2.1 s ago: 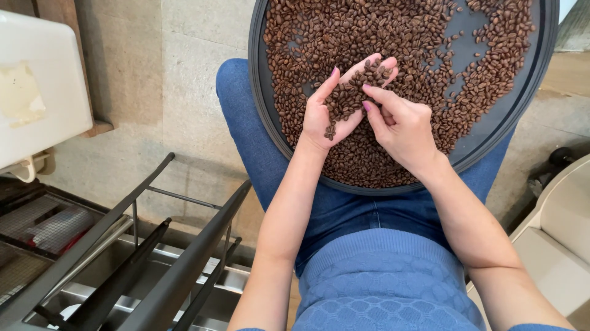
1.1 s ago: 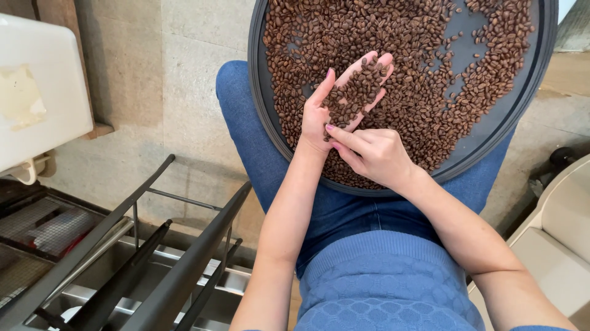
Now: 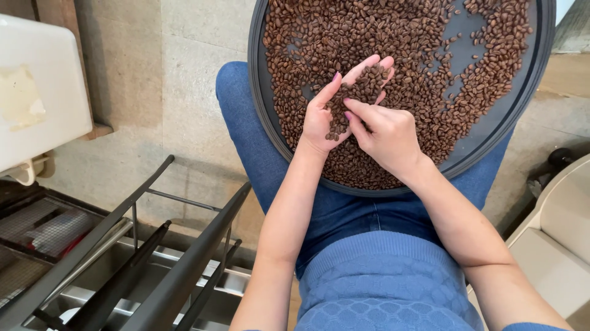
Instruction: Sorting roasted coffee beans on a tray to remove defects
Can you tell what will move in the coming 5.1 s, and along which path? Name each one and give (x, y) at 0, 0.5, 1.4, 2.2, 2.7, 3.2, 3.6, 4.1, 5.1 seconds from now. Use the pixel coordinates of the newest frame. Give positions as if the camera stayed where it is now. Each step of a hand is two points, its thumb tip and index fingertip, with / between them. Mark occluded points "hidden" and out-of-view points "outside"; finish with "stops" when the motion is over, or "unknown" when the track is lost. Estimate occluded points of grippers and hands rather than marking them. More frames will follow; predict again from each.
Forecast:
handful of roasted coffee beans: (355, 94) (354, 98) (351, 105) (355, 100) stops
right hand: (354, 114)/(349, 101) (366, 122)/(366, 119) (366, 123)/(365, 92) (351, 138)/(340, 122) (374, 113)/(371, 97) (377, 111)/(375, 95) (377, 109)/(377, 94) (370, 105)/(369, 97) (347, 127)/(339, 118)

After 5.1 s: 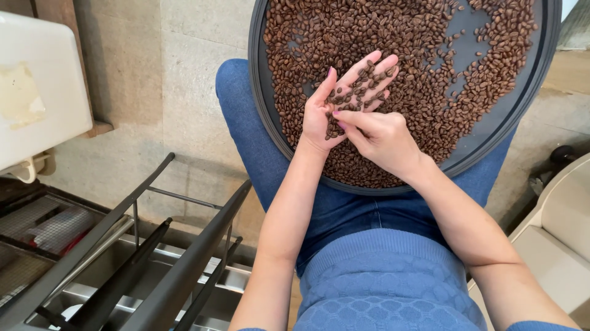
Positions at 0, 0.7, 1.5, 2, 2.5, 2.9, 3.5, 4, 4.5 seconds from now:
left hand: (334, 69)/(378, 53) (335, 70)/(378, 53) (335, 68)/(378, 53) (334, 68)/(377, 51) (336, 67)/(378, 51) (335, 66)/(377, 52) (334, 65)/(376, 51) (336, 67)/(378, 53) (340, 72)/(386, 61)
right hand: (348, 124)/(339, 115) (345, 124)/(339, 114) (381, 126)/(367, 131) (355, 118)/(348, 107) (352, 122)/(347, 110) (383, 92)/(380, 77) (359, 114)/(357, 100) (356, 114)/(351, 104) (392, 119)/(379, 119)

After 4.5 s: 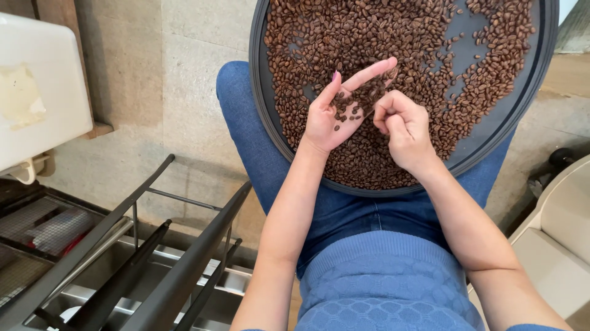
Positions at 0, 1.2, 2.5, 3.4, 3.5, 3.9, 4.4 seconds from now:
handful of roasted coffee beans: (360, 97) (357, 100) (354, 105) (355, 104) (355, 103) (353, 112) (352, 112)
left hand: (340, 74)/(387, 63) (336, 72)/(380, 58) (337, 75)/(382, 59) (331, 69)/(382, 57) (327, 66)/(383, 56) (316, 71)/(381, 61) (321, 72)/(380, 60)
right hand: (392, 120)/(379, 121) (369, 121)/(361, 107) (375, 108)/(372, 89) (363, 126)/(356, 113) (366, 124)/(359, 112) (374, 112)/(367, 98) (368, 101)/(367, 91)

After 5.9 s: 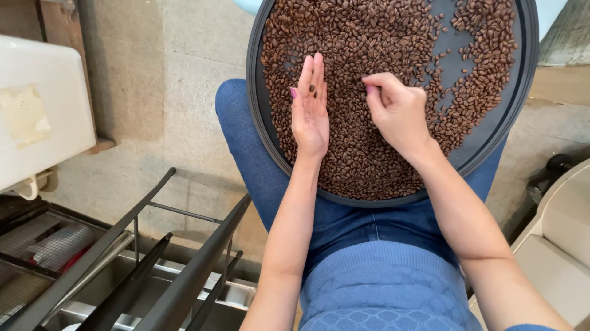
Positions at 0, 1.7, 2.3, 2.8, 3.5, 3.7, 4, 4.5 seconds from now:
handful of roasted coffee beans: hidden hidden hidden (337, 106) (323, 127) (339, 125) (357, 119) (368, 122)
left hand: (295, 90)/(312, 57) (308, 91)/(313, 60) (366, 146)/(327, 91) (329, 115)/(314, 90) (301, 108)/(314, 97) (320, 110)/(337, 98) (336, 104)/(356, 96) (352, 100)/(372, 85)

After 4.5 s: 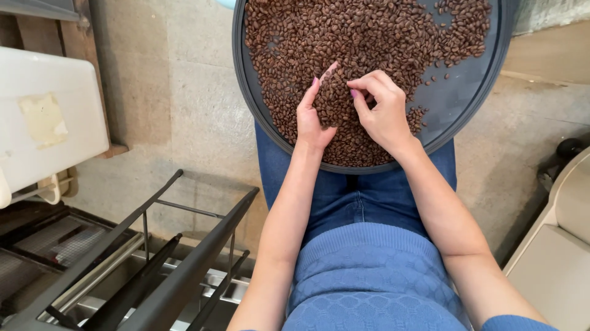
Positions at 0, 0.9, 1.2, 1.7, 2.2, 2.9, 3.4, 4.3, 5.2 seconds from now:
right hand: (355, 89)/(348, 84) (364, 78)/(357, 78) (377, 88)/(355, 78) (342, 96)/(335, 89) (344, 99)/(337, 95) (338, 102)/(332, 98) (347, 99)/(338, 93) (332, 113)/(328, 108) (379, 97)/(365, 97)

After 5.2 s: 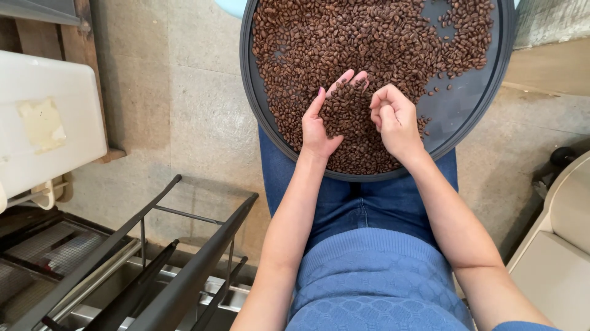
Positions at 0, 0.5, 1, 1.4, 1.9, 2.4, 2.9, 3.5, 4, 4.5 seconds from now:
right hand: (384, 108)/(370, 108) (357, 100)/(350, 94) (380, 84)/(378, 87) (399, 77)/(388, 89) (375, 95)/(366, 91) (363, 88)/(356, 89) (388, 95)/(376, 100) (356, 117)/(339, 101) (353, 130)/(341, 117) (357, 117)/(350, 109)

